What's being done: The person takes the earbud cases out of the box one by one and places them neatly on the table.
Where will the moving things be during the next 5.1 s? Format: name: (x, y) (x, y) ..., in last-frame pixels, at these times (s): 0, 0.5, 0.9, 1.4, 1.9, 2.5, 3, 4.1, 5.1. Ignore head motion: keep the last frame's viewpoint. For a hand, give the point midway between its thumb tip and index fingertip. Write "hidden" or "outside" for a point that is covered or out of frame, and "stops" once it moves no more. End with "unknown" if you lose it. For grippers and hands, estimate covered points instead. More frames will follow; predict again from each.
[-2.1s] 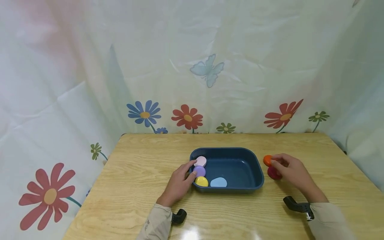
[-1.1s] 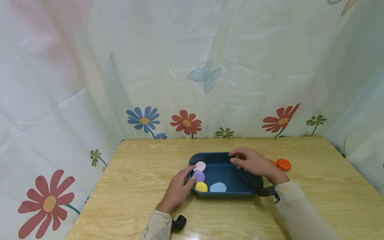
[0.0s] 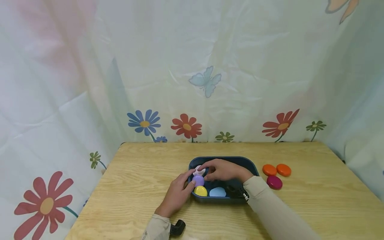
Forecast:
purple earbud case: (199, 181) (199, 180) (198, 180) (198, 180) (200, 179) (202, 172) (206, 170) (236, 166) (264, 165)
right hand: (209, 175) (206, 178) (205, 178) (206, 179) (207, 175) (209, 169) (212, 165) (241, 166) (270, 164)

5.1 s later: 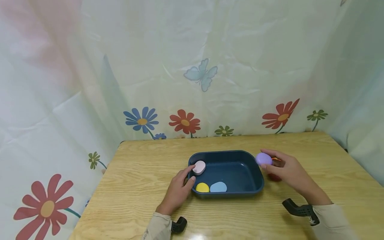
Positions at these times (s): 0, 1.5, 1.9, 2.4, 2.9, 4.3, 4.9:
purple earbud case: (264, 159) (292, 169) (292, 172) stops
right hand: (270, 158) (300, 168) (299, 171) (300, 171) (304, 164) (240, 162) (228, 173)

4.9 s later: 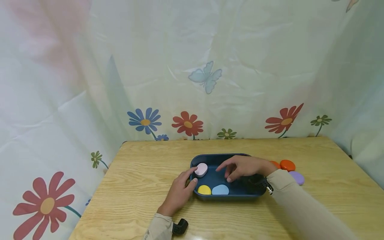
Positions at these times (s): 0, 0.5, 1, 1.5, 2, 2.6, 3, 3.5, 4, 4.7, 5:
light blue earbud case: (220, 190) (220, 190) (219, 191) (218, 191) (222, 185) (238, 167) (252, 162) (273, 167) (284, 176) (281, 189) (283, 189)
right hand: (230, 175) (227, 186) (228, 191) (227, 189) (226, 183) (244, 163) (261, 158) (283, 161) (293, 169) (292, 181) (293, 183)

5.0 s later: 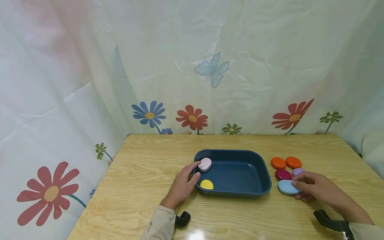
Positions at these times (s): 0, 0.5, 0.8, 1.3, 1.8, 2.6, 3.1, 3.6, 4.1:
right hand: (299, 181) (305, 180) (301, 172) (269, 156) (243, 154) (220, 159) (219, 165) (216, 167) (215, 169)

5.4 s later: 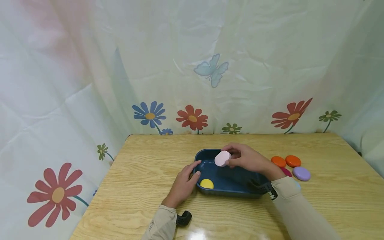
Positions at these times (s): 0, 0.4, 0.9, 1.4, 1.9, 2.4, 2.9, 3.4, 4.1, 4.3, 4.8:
pale pink earbud case: (223, 158) (236, 154) (246, 157) (263, 160) (281, 165) (297, 170) (311, 181) (309, 184) stops
right hand: (231, 157) (245, 152) (256, 154) (273, 157) (292, 164) (308, 169) (322, 176) (321, 179) (325, 173) (321, 170) (293, 163)

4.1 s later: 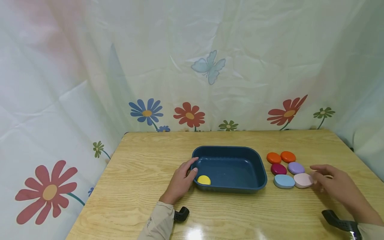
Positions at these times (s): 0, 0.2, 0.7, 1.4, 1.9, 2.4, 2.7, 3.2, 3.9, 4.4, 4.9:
yellow earbud case: (204, 180) (204, 180) (204, 180) (204, 180) (204, 180) (204, 180) (204, 180) (204, 180) (204, 180) (204, 179) (215, 166)
right hand: (319, 168) (315, 166) (289, 159) (249, 152) (233, 151) (220, 161) (217, 167) (213, 177) (212, 180) (213, 180) (224, 167)

